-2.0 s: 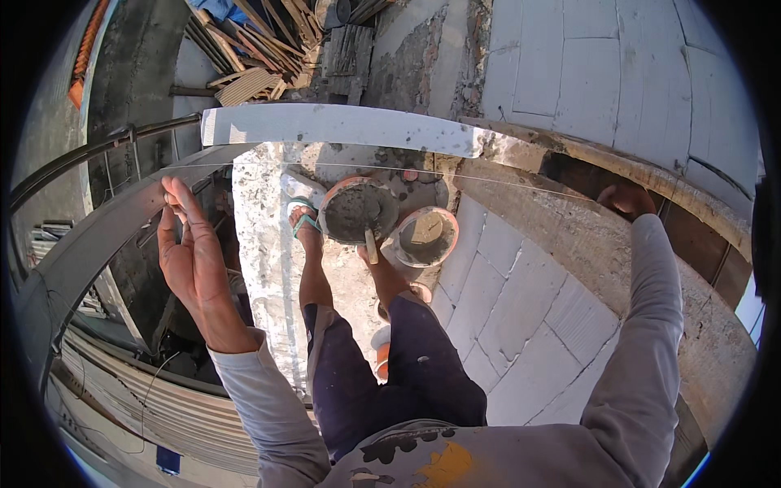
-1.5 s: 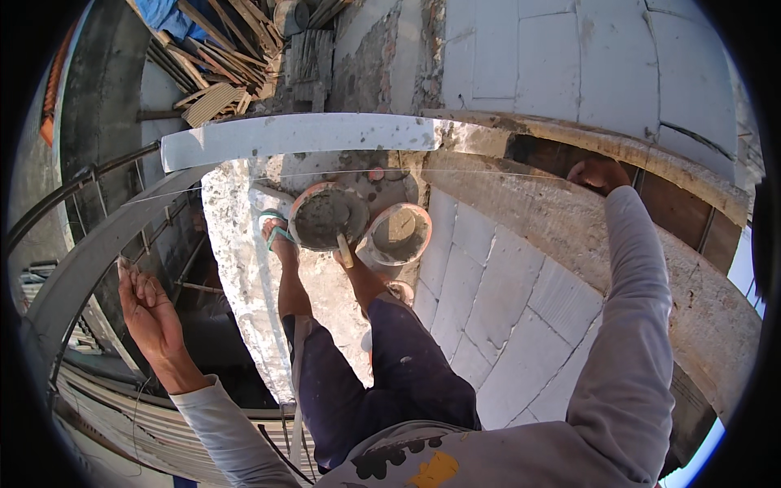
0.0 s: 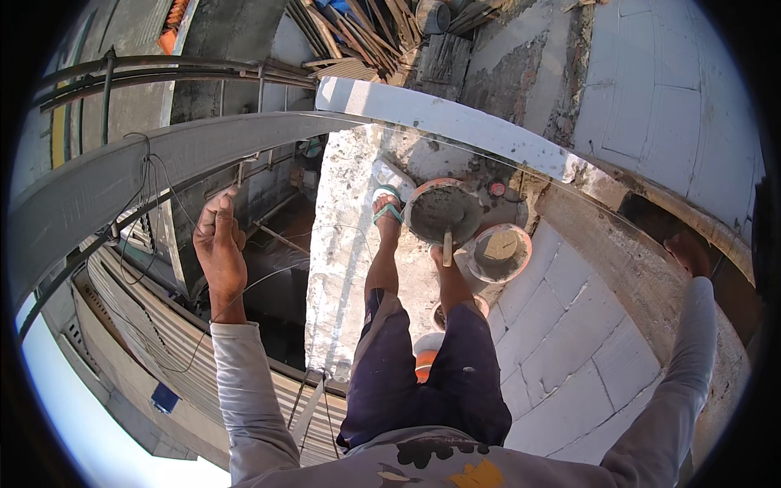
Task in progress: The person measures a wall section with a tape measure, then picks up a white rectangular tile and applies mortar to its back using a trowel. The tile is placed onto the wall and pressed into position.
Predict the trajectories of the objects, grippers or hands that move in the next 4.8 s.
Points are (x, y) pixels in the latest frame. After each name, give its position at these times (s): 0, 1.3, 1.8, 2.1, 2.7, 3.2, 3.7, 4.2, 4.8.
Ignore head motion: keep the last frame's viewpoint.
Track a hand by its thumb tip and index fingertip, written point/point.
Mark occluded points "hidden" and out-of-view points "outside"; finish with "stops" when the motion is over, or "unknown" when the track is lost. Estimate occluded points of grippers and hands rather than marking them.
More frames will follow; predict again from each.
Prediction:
red and black tape measure: (497, 189) (497, 189) (497, 189) (497, 189) (497, 189) (459, 208) (370, 252) (475, 302) (583, 350)
white guide string: (470, 149) (496, 165) (466, 143) (517, 127) stops
thin dark tie wire: (181, 207) (222, 182) (189, 184) (190, 172) (242, 179) hidden hidden hidden (287, 179)
left hand: (225, 198)/(235, 192) (207, 207)/(216, 198) (215, 210)/(224, 206) (215, 200)/(223, 194) (243, 223)/(250, 210) (229, 212)/(222, 192) (283, 207)/(295, 203) (281, 202)/(295, 193) (289, 198)/(300, 195)
right hand: (671, 247)/(674, 254) (668, 239)/(667, 243) (670, 224)/(671, 222) (627, 222)/(632, 204) (506, 231)/(508, 224) (494, 193)/(496, 183) (371, 265)/(358, 240) (329, 235)/(315, 224) (597, 345)/(601, 327)

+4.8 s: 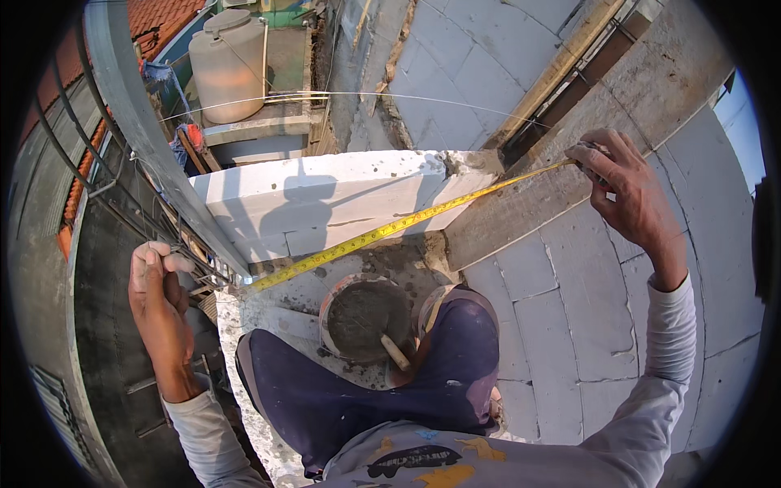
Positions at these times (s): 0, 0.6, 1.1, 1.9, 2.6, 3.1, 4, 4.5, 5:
red and black tape measure: (593, 163) (612, 73) (609, 64) (601, 59) (600, 56) (567, 223) hidden hidden (409, 255)
thin dark tie wire: (144, 220) (157, 220) (155, 215) (127, 224) (125, 229) (131, 220) (116, 236) (118, 238) (125, 235)
left hand: (147, 253)/(161, 253) (136, 260)/(149, 255) (136, 260)/(150, 256) (132, 260)/(144, 253) (130, 261)/(144, 255) (136, 257)/(150, 255) (121, 261)/(137, 259) (117, 265)/(134, 267) (132, 258)/(146, 261)
right hand: (601, 177)/(577, 151) (620, 72)/(607, 69) (613, 62)/(606, 57) (606, 62)/(607, 59) (607, 57)/(600, 53) (573, 229)/(566, 219) (432, 269)/(432, 266) (424, 298)/(423, 287) (405, 277)/(400, 243)

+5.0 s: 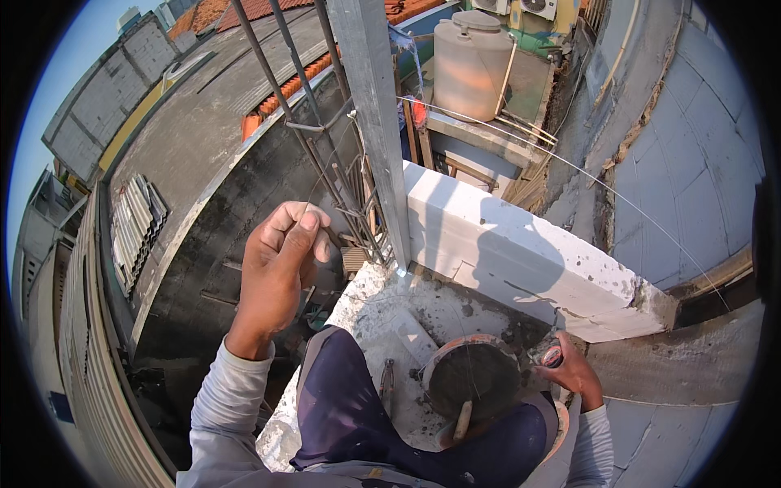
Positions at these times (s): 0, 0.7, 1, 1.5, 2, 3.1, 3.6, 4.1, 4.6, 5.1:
red and black tape measure: (548, 355) (382, 255) (433, 262) (673, 95) (450, 69) (523, 314) (426, 325) (433, 330) stops
white guide string: (586, 173) (586, 173) (586, 173) (586, 173) (586, 173) (586, 173) (586, 173) (523, 126) (518, 127) (511, 125)
left hand: (308, 214)/(321, 224) (354, 225)/(349, 211) (354, 233)/(345, 217) (319, 204)/(339, 215) (308, 197)/(332, 214) (300, 196)/(321, 210) (294, 197)/(312, 212) (287, 188)/(307, 203) (285, 187)/(298, 197) (283, 187)/(295, 195)
right hand: (530, 373)/(549, 339) (352, 262)/(386, 214) (414, 294)/(433, 220) (706, 137)/(637, 84) (474, 74)/(479, 70) (505, 328)/(516, 281) (439, 319)/(440, 305) (419, 88)/(426, 100) (418, 86)/(419, 96) (413, 87)/(406, 93)

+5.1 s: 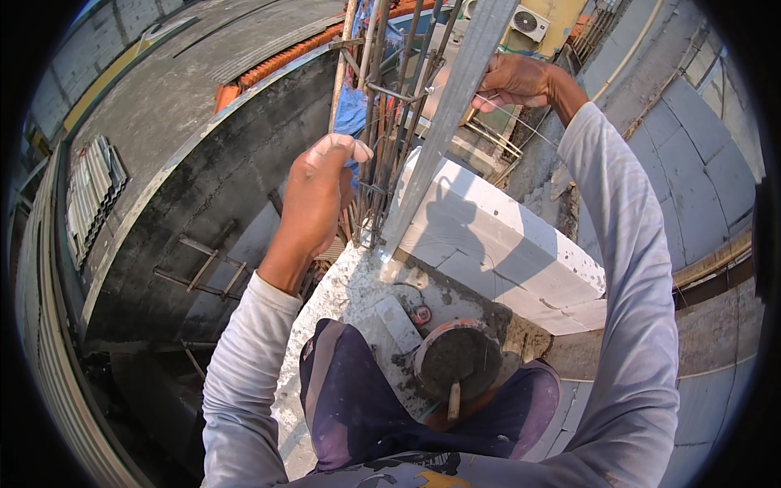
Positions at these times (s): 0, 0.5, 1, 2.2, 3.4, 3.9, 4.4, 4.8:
red and black tape measure: (420, 315) (420, 315) (420, 315) (420, 315) (417, 294) (435, 266) (499, 279) (705, 262)
white guide string: (543, 137) (541, 136) (541, 139) (653, 245) (607, 203) stops
left hand: (346, 146)/(359, 156) (347, 145)/(362, 158) (350, 151)/(365, 162) (356, 159)/(367, 172) (351, 187)/(357, 189) (412, 220)/(409, 200) (392, 221)/(390, 193) (391, 199)/(388, 193)
right hand: (472, 85)/(457, 88) (466, 82)/(455, 86) (464, 88)/(453, 88) (449, 86)/(441, 89) (412, 304)/(416, 278) (447, 273)/(438, 240) (486, 294)/(495, 236) (704, 281)/(695, 239)

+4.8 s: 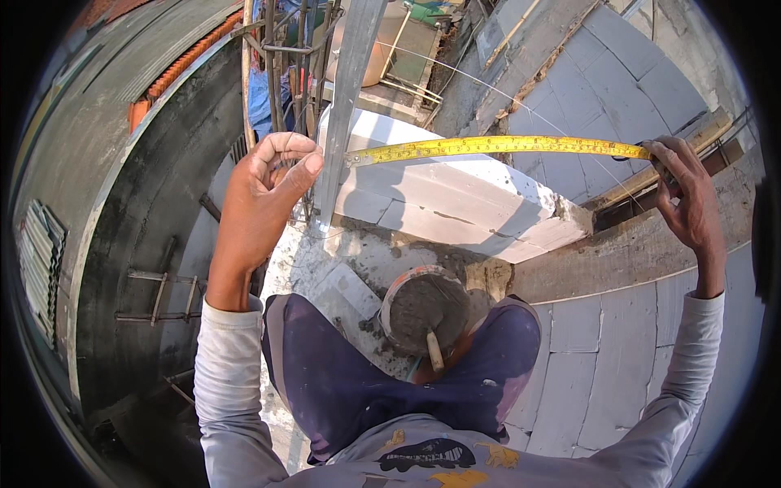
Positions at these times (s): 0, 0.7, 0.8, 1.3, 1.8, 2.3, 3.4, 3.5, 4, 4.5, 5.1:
red and black tape measure: (663, 162) hidden hidden hidden (711, 186) (692, 182) (692, 172) (693, 176) (654, 235) (625, 253) (396, 270)
thin dark tie wire: hidden hidden hidden hidden (297, 125) (286, 123) (288, 129) (289, 118) (292, 122) (315, 120) (280, 122)
left hand: (314, 154)/(311, 150) (315, 143)/(323, 152) (311, 142)/(319, 153) (301, 141)/(310, 153) (290, 145)/(301, 156) (281, 145)/(292, 152) (277, 149)/(288, 153) (280, 148)/(291, 157) (295, 143)/(301, 154) (314, 139)/(316, 153) (271, 150)/(278, 162)
right hand: (664, 183)/(647, 143) outside outside (617, 25)/(591, 14) (716, 200)/(710, 187) (698, 190)/(693, 179) (700, 179)/(691, 167) (699, 185)/(690, 169) (659, 236)/(655, 221) (622, 269)/(622, 230) (419, 284)/(417, 266)

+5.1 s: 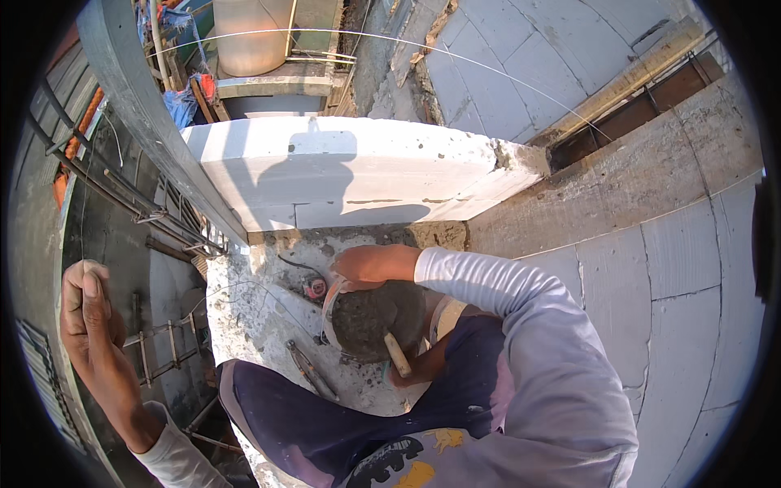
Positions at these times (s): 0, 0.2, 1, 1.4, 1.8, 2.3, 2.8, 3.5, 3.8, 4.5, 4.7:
white guide string: (397, 40) (385, 45) (392, 44) (392, 43) (390, 40) (388, 39) (381, 39) (386, 41) (381, 41) (369, 48) (406, 56)
thin dark tie wire: (83, 232) (81, 243) hidden hidden hidden hidden hidden hidden hidden (69, 255) (84, 236)
left hand: (87, 272)/(103, 274) (85, 286)/(100, 277) (75, 301)/(73, 273) (77, 303)/(73, 274) (74, 306)/(70, 277) (74, 305)/(70, 275) (75, 302)/(73, 273) (75, 310)/(71, 279) (75, 310)/(71, 280) (75, 294)/(90, 292) (86, 275)/(106, 281)
right hand: (347, 290)/(339, 269) (575, 166)/(579, 168) (614, 149)/(610, 137) (612, 143)/(613, 140) (611, 139)/(613, 139) (610, 138)/(616, 136) (609, 139)/(613, 139) (609, 136)/(611, 138) (609, 145)/(605, 139) (602, 140)/(599, 134) (620, 133)/(619, 122)

